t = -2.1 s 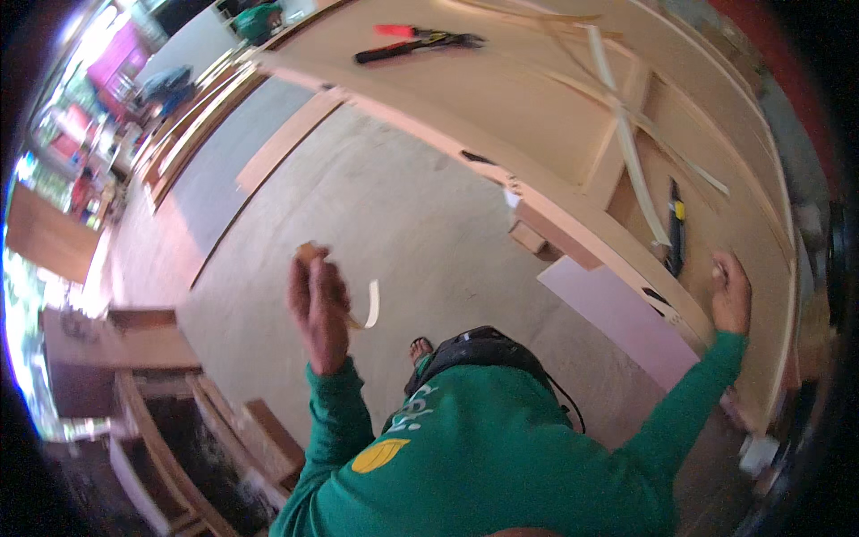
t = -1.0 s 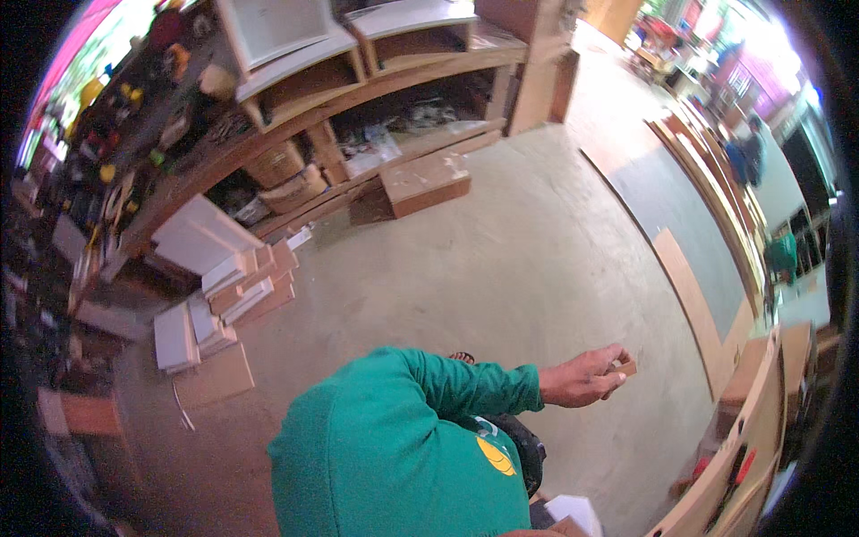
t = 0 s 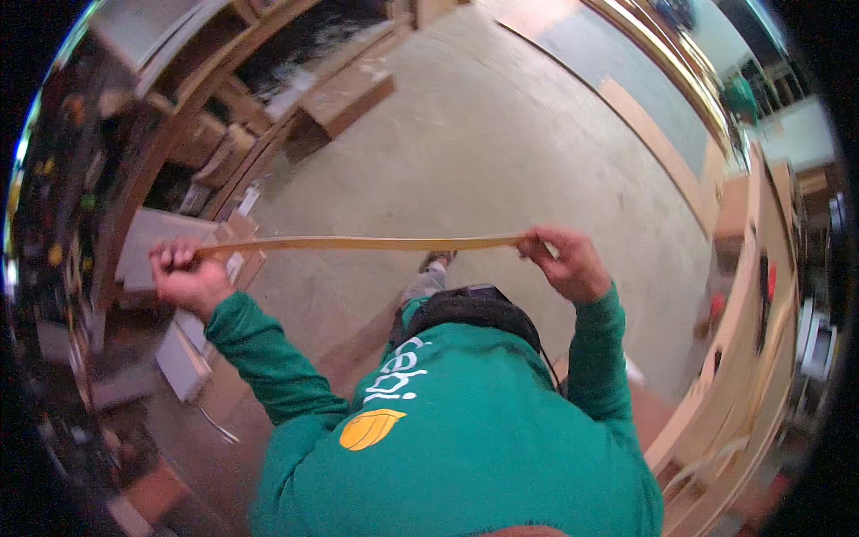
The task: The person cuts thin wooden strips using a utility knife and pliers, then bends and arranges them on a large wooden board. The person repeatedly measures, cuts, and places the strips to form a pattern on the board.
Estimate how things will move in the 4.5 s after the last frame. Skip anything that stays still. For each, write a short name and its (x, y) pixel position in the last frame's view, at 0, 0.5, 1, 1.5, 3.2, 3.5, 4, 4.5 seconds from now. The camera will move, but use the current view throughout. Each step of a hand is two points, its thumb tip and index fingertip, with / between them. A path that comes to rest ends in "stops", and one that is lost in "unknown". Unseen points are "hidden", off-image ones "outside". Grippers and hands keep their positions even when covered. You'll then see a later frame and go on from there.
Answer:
tan edge banding strip: (360, 243) (449, 315) (473, 353) (493, 335) (239, 368) (194, 387) (130, 384) (90, 320)
red and black handled snips: (766, 289) (766, 289) (766, 289) (766, 289) hidden (495, 185) (288, 256) (232, 256)
left hand: (154, 247)/(160, 257) (236, 216)/(246, 207) (454, 361)/(478, 338) (489, 345)/(491, 336) (244, 368)/(243, 371) (197, 388)/(202, 389) (129, 379)/(131, 383) (91, 319)/(91, 322)
right hand: (524, 248)/(519, 243) (533, 308)/(524, 307) (478, 376)/(483, 370) (712, 326)/(711, 308) (626, 192)/(609, 179) (386, 176)/(378, 183) (253, 249)/(261, 261) (204, 259)/(211, 263)

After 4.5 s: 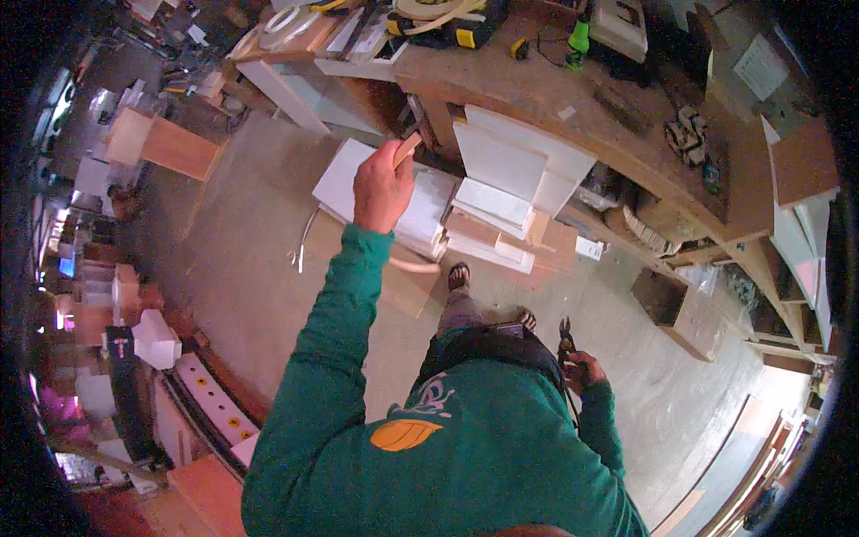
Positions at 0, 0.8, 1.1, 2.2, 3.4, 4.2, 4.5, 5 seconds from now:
tan edge banding strip: (407, 146) (362, 66) (349, 45) (246, 138) outside outside outside (376, 68)
red and black handled snips: (568, 349) (573, 364) (587, 272) (311, 8) outside outside outside outside
roll of tan edge banding: (436, 11) outside outside outside outside outside outside outside
left hand: (410, 152)/(403, 149) (431, 29)/(428, 17) outside (260, 57)/(291, 81) outside outside outside outside
right hand: (575, 355)/(567, 356) (545, 363)/(548, 369) (564, 294)/(579, 297) (320, 68)/(319, 50) (361, 45)/(356, 7) (376, 37)/(383, 9) outside outside

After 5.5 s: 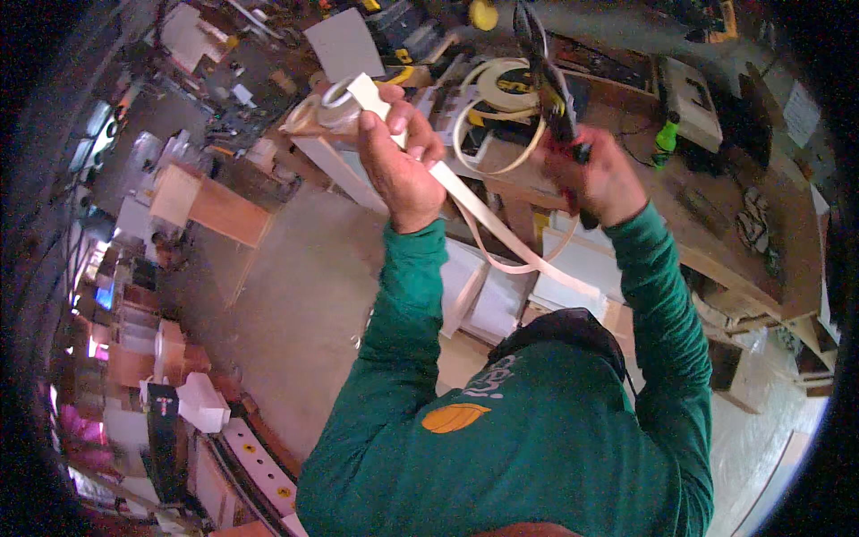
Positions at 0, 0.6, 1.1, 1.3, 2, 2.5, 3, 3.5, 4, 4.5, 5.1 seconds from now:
tan edge banding strip: (476, 208) (451, 194) (446, 195) (441, 197) (410, 205) (367, 242) (361, 275) (359, 281) (391, 323) (390, 357) (372, 386)
red and black handled snips: (556, 105) (495, 172) (486, 176) (478, 175) (436, 167) (422, 218) (435, 245) (453, 250) (446, 292) (452, 314) (481, 295)
roll of tan edge banding: (510, 83) (502, 80) (499, 78) (500, 79) (498, 88) (494, 95) (499, 97) (501, 98) hidden hidden hidden
left hand: (362, 111)/(396, 93) (366, 134)/(388, 119) (369, 134)/(394, 125) (362, 136)/(388, 128) (300, 145)/(323, 131) (237, 191)/(249, 180) (225, 233)/(229, 225) (208, 259)/(207, 254) (292, 322)/(277, 338) (478, 331)/(480, 322) (514, 330)/(508, 323)
right hand: (534, 158)/(538, 150) (488, 229)/(495, 216) (472, 224)/(479, 221) (466, 224)/(472, 217) (433, 221)/(439, 212) (435, 266)/(435, 260) (463, 287)/(458, 283) (478, 292)/(475, 288) (484, 300)/(481, 295) (492, 310)/(489, 305) (522, 298)/(515, 291)

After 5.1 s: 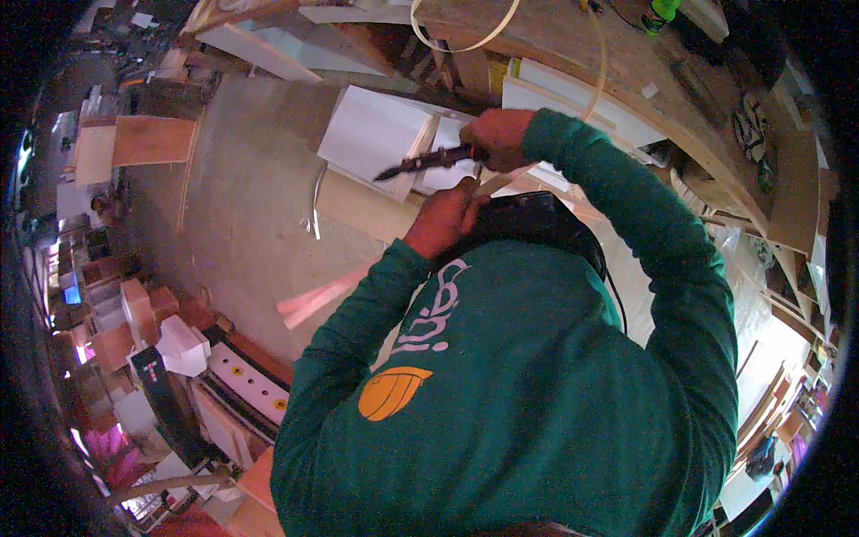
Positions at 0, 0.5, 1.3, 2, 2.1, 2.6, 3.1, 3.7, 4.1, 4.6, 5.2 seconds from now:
tan edge banding strip: (322, 295) (454, 193) (438, 310) hidden hidden hidden hidden hidden hidden hidden (414, 80)
red and black handled snips: (436, 160) (593, 117) (535, 151) (578, 193) (579, 205) (566, 207) (563, 201) (557, 197) (555, 199) (554, 197) (601, 193)
left hand: (482, 200)/(472, 192) (465, 189)/(459, 193) (498, 198)/(495, 210) (493, 162)/(498, 175) (498, 162)/(505, 174) (519, 166)/(521, 176) (527, 168)/(529, 170) (524, 167)/(520, 174) (522, 166)/(520, 175) (520, 166)/(518, 175) (445, 103)/(452, 116)
right hand: (489, 162)/(478, 152) (563, 148)/(569, 157) (511, 180)/(513, 193) (576, 235)/(574, 204) (581, 252)/(576, 220) (573, 258)/(563, 222) (568, 251)/(561, 217) (564, 241)/(566, 213) (568, 245)/(569, 216) (566, 237)/(573, 218) (588, 220)/(604, 218)

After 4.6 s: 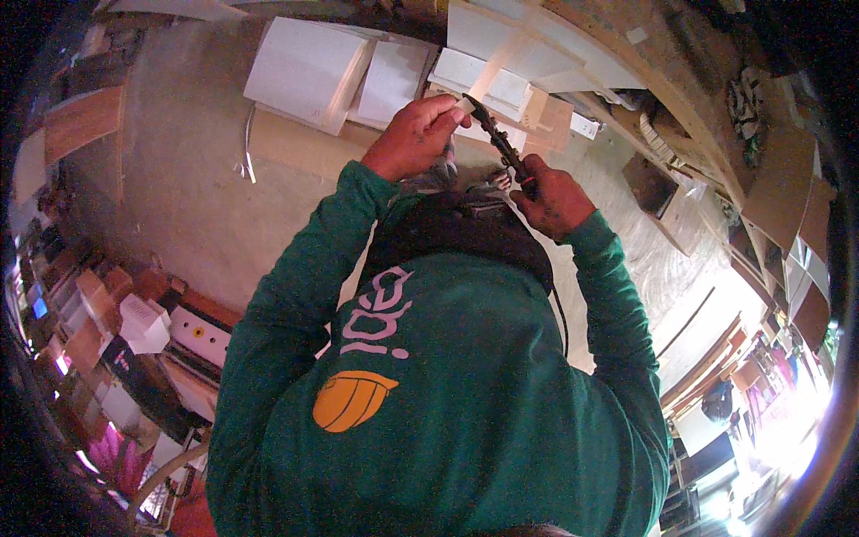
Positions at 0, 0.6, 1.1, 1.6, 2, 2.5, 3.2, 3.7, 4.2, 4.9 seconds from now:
tan edge banding strip: hidden (323, 13) outside outside outside outside outside (401, 15) (406, 17) hidden
red and black handled snips: (503, 145) (562, 145) (601, 192) (592, 251) (570, 265) (576, 269) (599, 39) outside outside hidden
left hand: (461, 112)/(459, 120) (362, 38)/(373, 52) outside unknown
right hand: (516, 194)/(526, 171) (544, 177)/(564, 172) (579, 209)/(588, 220) (574, 255)/(571, 267) (550, 274)/(546, 279) (558, 289)/(563, 288) (569, 68)/(610, 43) outside outside unknown

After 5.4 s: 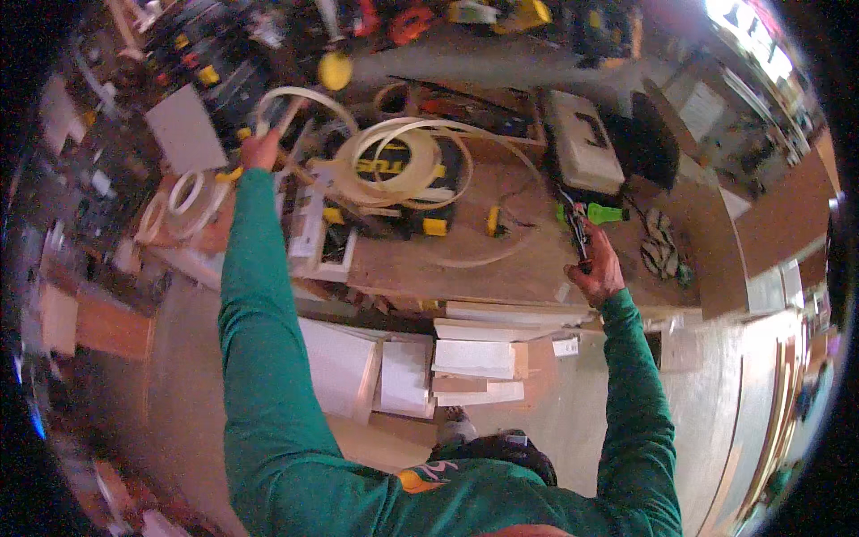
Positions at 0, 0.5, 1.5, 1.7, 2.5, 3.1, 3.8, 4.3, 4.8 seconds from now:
tan edge banding strip: (293, 168) (334, 331) (707, 407) (731, 463) (747, 500) (734, 521) (745, 509) hidden hidden
red and black handled snips: (578, 232) (615, 279) (601, 505) outside hidden hidden hidden hidden hidden
left hand: (272, 128)/(263, 138) (307, 204)/(293, 205) (709, 417)/(701, 408) (730, 471)/(728, 461) (743, 507)/(744, 501) (730, 527)/(730, 521) (744, 513)/(741, 508) unknown
right hand: (568, 268)/(581, 220) (598, 298)/(617, 281) (608, 515)/(605, 521) outside unknown

